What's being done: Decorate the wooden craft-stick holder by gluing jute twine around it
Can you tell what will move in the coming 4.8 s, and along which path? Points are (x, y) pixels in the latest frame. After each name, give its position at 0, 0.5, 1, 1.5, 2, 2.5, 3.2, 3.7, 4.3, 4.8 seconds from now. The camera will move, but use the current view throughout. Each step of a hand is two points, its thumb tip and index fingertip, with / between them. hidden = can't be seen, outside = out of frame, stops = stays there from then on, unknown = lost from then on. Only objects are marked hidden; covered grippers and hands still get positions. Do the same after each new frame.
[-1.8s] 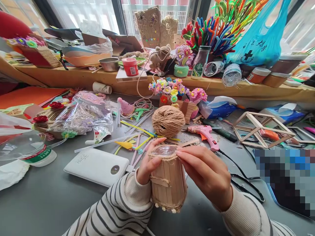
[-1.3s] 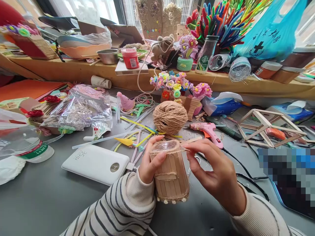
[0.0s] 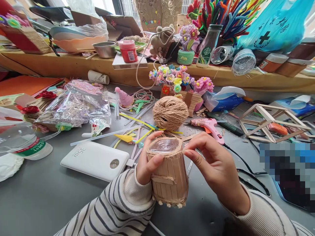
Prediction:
wooden craft-stick holder: (168, 172) (169, 173) (166, 167) (167, 164) (167, 164) (167, 164) (167, 164) (168, 168) (168, 171) (168, 173)
left hand: (163, 154)/(161, 133) (161, 153)/(164, 133) (155, 140)/(162, 132) (154, 139)/(159, 132) (157, 140)/(160, 132) (157, 142)/(160, 133) (158, 141)/(160, 133) (158, 147)/(160, 134) (158, 150)/(161, 133) (160, 150)/(165, 135)
right hand: (185, 150)/(187, 155) (184, 149)/(185, 153) (187, 139)/(190, 142) (241, 113)/(238, 129) (230, 118)/(230, 129) (218, 124)/(218, 129) (210, 129)/(210, 137) (179, 149)/(183, 154) (183, 148)/(184, 153) (182, 144)/(184, 149)

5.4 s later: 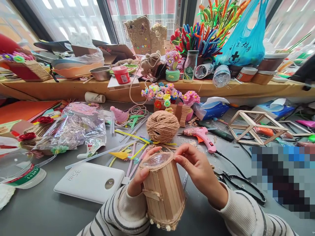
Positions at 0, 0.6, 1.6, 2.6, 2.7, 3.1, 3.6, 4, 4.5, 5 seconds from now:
wooden craft-stick holder: (163, 190) (151, 168) (151, 168) (151, 172) stops
pink hot glue gun: (200, 135) (199, 132) (208, 126) (189, 143) (190, 143) (194, 144) (194, 144) (195, 143) stops
left hand: (149, 164)/(158, 149) (152, 170)/(135, 147) (148, 163)/(133, 146) (146, 165)/(134, 146) stops
right hand: (173, 155)/(175, 159) (195, 139)/(198, 141) (202, 131)/(210, 133) (189, 148)/(200, 145) (189, 149)/(200, 146) (193, 150)/(206, 150) (195, 150)/(205, 151) (194, 149)/(205, 149) (193, 148)/(208, 154) (193, 147)/(207, 152)

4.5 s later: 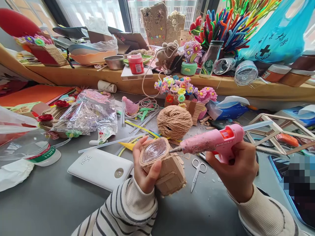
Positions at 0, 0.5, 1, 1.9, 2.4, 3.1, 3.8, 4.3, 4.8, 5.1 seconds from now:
pink hot glue gun: (216, 141) (215, 141) (214, 140) (213, 139) (212, 138) (212, 137) (211, 137) (210, 136) stops
left hand: (159, 159)/(146, 139) (159, 159)/(146, 139) (158, 159)/(146, 139) (155, 158)/(147, 139) (154, 158)/(147, 139) (151, 159)/(147, 138) (153, 159)/(148, 138) stops
right hand: (208, 148)/(227, 156) (209, 147)/(225, 154) (211, 147)/(223, 149) (209, 147)/(221, 145) (209, 147)/(220, 143) (209, 146)/(218, 141) (209, 145)/(217, 141) (207, 145)/(215, 139) stops

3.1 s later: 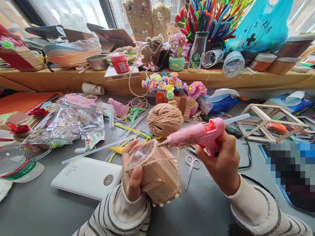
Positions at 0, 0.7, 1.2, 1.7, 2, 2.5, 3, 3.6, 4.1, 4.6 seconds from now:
wooden craft-stick holder: (155, 171) (155, 172) (155, 171) (155, 171) (155, 172) (155, 172) (154, 172) (155, 180) (163, 203) (164, 203)
pink hot glue gun: (199, 135) (199, 134) (198, 134) (197, 134) (196, 133) (208, 120) (211, 129) (220, 139) stops
ball of jute twine: (165, 120) (165, 120) (165, 120) (165, 120) (165, 120) (165, 120) (165, 120) (165, 120) (146, 108) (153, 107)
yellow pipe cleaner: hidden hidden hidden hidden hidden (170, 141) (170, 141) (153, 123) (142, 112) (147, 112)
left hand: (137, 164)/(135, 141) (138, 164)/(136, 141) (137, 164)/(136, 142) (139, 164)/(136, 141) (140, 164)/(136, 142) (138, 164)/(136, 141) (134, 164)/(136, 143) (135, 166)/(142, 141) (148, 192)/(156, 147) (146, 190)/(157, 148)
right hand: (200, 143)/(208, 137) (199, 142)/(207, 137) (198, 142)/(204, 135) (198, 141)/(204, 136) (196, 140)/(204, 135) (205, 126)/(210, 128) (207, 132)/(212, 136) (182, 131)/(175, 121) (156, 105)/(142, 98) (159, 117)/(147, 106)

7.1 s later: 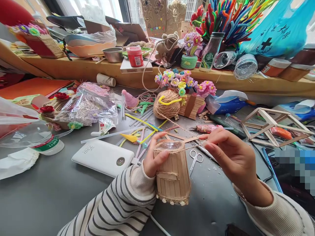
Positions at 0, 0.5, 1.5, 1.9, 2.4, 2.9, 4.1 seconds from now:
wooden craft-stick holder: (172, 172) (163, 149) (169, 154) (170, 156) (171, 158) (174, 165) (179, 188)
left hand: (165, 151)/(166, 135) (167, 151)/(148, 126) (178, 167)/(158, 131) (180, 168)/(163, 134) (179, 171)/(161, 131) (177, 175)/(164, 134) (165, 157)/(177, 142)
right hand: (205, 144)/(207, 151) (195, 149)/(199, 142) (190, 158)/(192, 162) (195, 163)/(197, 164) (197, 162)/(199, 164) (196, 161)/(199, 165) (196, 149)/(194, 153)

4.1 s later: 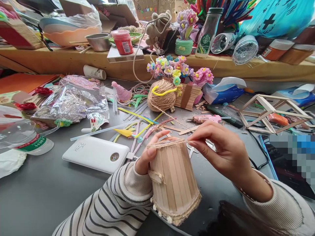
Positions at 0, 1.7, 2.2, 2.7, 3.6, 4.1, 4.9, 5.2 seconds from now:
wooden craft-stick holder: (174, 181) (170, 184) (170, 184) (170, 177) (169, 167) stops
left hand: (157, 151)/(171, 134) (146, 155)/(171, 134) (148, 160)/(172, 134) unknown
right hand: (191, 141)/(188, 145) (191, 146)/(189, 149) (190, 147)/(190, 150) (190, 145)/(188, 150) (192, 134)/(189, 133) (187, 155)/(187, 124) (183, 156)/(185, 121) (184, 156)/(186, 122)

